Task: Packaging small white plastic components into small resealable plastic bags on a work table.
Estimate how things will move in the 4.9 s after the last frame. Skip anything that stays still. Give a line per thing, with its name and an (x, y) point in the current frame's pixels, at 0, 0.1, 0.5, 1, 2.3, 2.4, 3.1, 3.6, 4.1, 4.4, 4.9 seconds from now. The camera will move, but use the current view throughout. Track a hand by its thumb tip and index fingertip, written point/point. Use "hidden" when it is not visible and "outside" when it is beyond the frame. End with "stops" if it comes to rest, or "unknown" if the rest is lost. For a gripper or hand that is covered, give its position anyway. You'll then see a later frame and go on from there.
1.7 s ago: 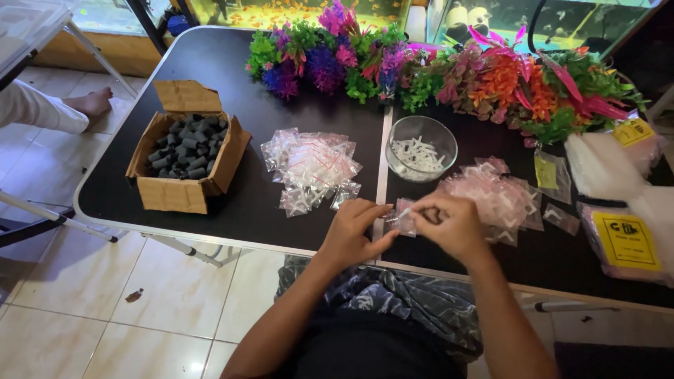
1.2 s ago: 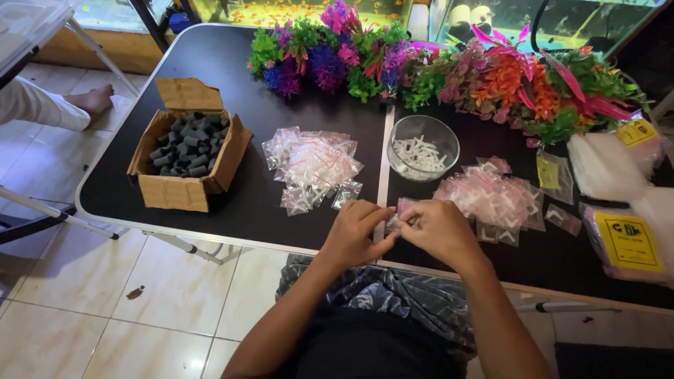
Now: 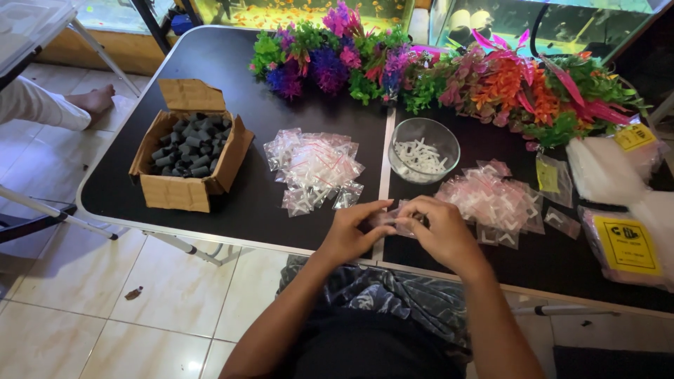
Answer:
small clear zip bag: hidden hidden hidden hidden (409, 217) (409, 217) (408, 221) (406, 223) (405, 224) (403, 210) (396, 228)
left hand: (394, 232)/(391, 202) (393, 227)/(392, 202) (393, 227)/(394, 212) (395, 224)/(398, 222) (392, 220)/(394, 215) (391, 221)/(393, 215) (392, 219)/(392, 214) (395, 228)/(396, 205) (392, 222)/(395, 218) (391, 222)/(391, 217) (398, 231)/(398, 228)
right hand: (402, 220)/(397, 219) (401, 221)/(397, 220) (395, 223)/(403, 192) (408, 225)/(402, 221) (415, 229)/(421, 218) (404, 238)/(409, 224) (409, 231)/(416, 231) (429, 219)/(433, 221) (417, 218)/(423, 217) (417, 223)/(437, 223) (395, 229)/(398, 224)

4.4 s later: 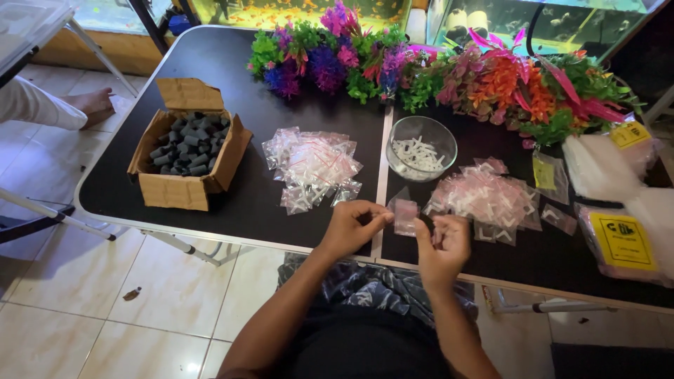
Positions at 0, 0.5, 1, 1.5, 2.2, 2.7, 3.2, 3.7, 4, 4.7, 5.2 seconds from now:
small clear zip bag: (401, 206) (395, 224) (397, 229) (396, 227) (387, 215) (392, 222) (391, 223) (399, 231) (400, 235) (393, 232) (389, 234)
left hand: (390, 219)/(390, 214) (397, 228)/(397, 225) (397, 233)/(397, 229) (395, 232)/(395, 230) (391, 225)/(387, 226) (397, 230)/(397, 228) (392, 229)/(385, 230) (410, 253)/(409, 220) (404, 247)/(402, 224) stops
right hand: (416, 220)/(435, 220) (393, 226)/(396, 221) (400, 227)/(397, 223) (400, 226)/(397, 225) (396, 230)/(397, 223) (398, 223)/(389, 225) (397, 223)/(393, 228) (400, 228)/(398, 239) (397, 230)/(397, 239) (390, 242)/(389, 231) (385, 246)/(384, 238)

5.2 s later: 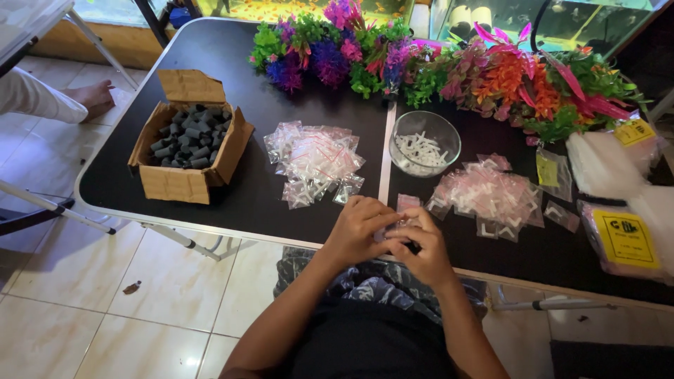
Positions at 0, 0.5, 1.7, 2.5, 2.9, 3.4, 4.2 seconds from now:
small clear zip bag: (391, 230) (385, 212) (390, 212) (393, 217) (391, 221) stops
small white plastic connector: hidden hidden hidden (405, 212) (392, 221) (387, 221) hidden
left hand: (407, 241)/(400, 218) (397, 221)/(387, 193) (401, 225)/(392, 196) (403, 232)/(394, 206) (404, 234)/(397, 210) (401, 231)/(398, 209) (397, 228)/(397, 211)
right hand: (387, 242)/(386, 234) (445, 177)/(445, 171) (425, 149)/(418, 149) (407, 207)/(414, 199) (398, 208)/(406, 203) (401, 212)/(400, 212) (385, 225)/(388, 222)

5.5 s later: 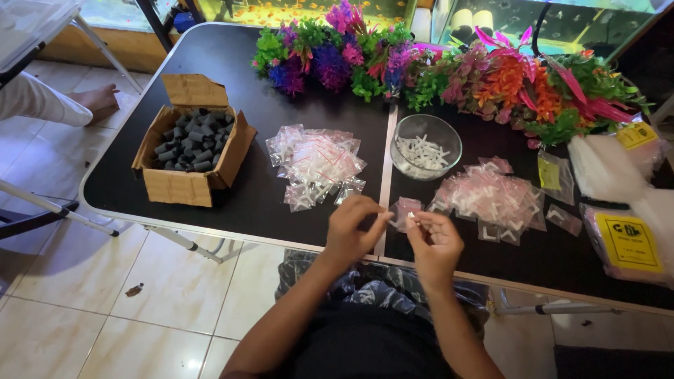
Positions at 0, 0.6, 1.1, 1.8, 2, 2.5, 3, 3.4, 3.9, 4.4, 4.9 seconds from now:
small clear zip bag: (401, 216) (399, 218) (399, 221) (512, 191) hidden hidden hidden hidden hidden hidden hidden
small clear zip bag: hidden hidden hidden (410, 216) (410, 216) (409, 214) (408, 223) (408, 223) (400, 208) (391, 214) (396, 222)
left hand: (393, 215)/(387, 211) (394, 217)/(399, 214) (393, 214)/(396, 216) (390, 214)/(389, 219) (392, 212)/(390, 215) (391, 211)/(390, 214) (393, 215)/(393, 215) (401, 230)/(401, 216) (396, 220)/(393, 218) (398, 232)/(392, 228) (402, 236)/(404, 232)
right hand: (406, 222)/(417, 213) (402, 222)/(410, 207) (401, 218)/(401, 218) (523, 192)/(521, 181) (498, 206)/(504, 187) (402, 232)/(407, 223) (407, 224)/(407, 217) (427, 220)/(424, 217) (416, 225)/(427, 217) (391, 231)/(393, 223) (404, 227)/(401, 224)

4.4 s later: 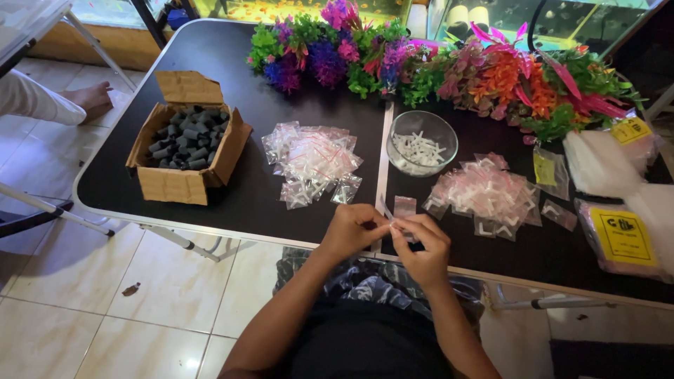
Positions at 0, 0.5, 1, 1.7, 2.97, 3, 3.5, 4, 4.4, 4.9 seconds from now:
small clear zip bag: (386, 211) (392, 218) (396, 226) (399, 230) (392, 226) (393, 226) (395, 219) stops
left hand: (395, 228)/(388, 225) (398, 232)/(400, 228) (393, 225)/(389, 223) (405, 245)/(405, 216) (396, 231)/(397, 213) (396, 231)/(397, 214) (402, 230)/(403, 204) (396, 224)/(394, 203) (389, 217)/(394, 206) (391, 218)/(392, 199)
right hand: (387, 227)/(390, 220) (400, 223)/(397, 221) (402, 221)/(397, 223) (405, 224)/(400, 227) (389, 231)/(391, 225) (390, 230)/(391, 225) (404, 219)/(402, 222) (407, 218)/(404, 224) (398, 223)/(401, 227) (402, 221)/(400, 223)

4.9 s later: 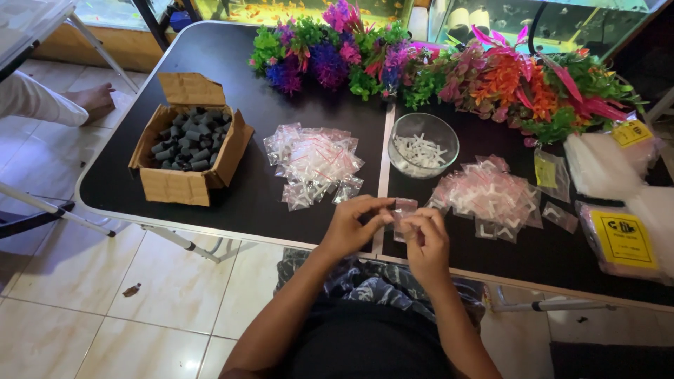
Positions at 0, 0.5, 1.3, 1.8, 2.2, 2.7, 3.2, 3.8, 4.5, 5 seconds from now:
small white plastic connector: hidden hidden hidden hidden hidden hidden (420, 177) (401, 215) hidden hidden
left hand: (392, 219)/(394, 200) (401, 230)/(400, 208) (400, 230)/(398, 206) (400, 229)/(400, 200) (401, 230)/(399, 200) (401, 231)/(399, 201) (399, 228)/(397, 198) (398, 229)/(398, 202) (397, 228)/(398, 205) (393, 225)/(395, 208)
right hand: (403, 222)/(402, 224) (400, 226)/(397, 225) (420, 209)/(419, 205) (427, 157)/(434, 155) (424, 163)/(435, 133) (429, 159)/(431, 158) (428, 175)/(432, 175) (402, 212)/(407, 210) (393, 220)/(399, 218) (398, 217)/(395, 223)

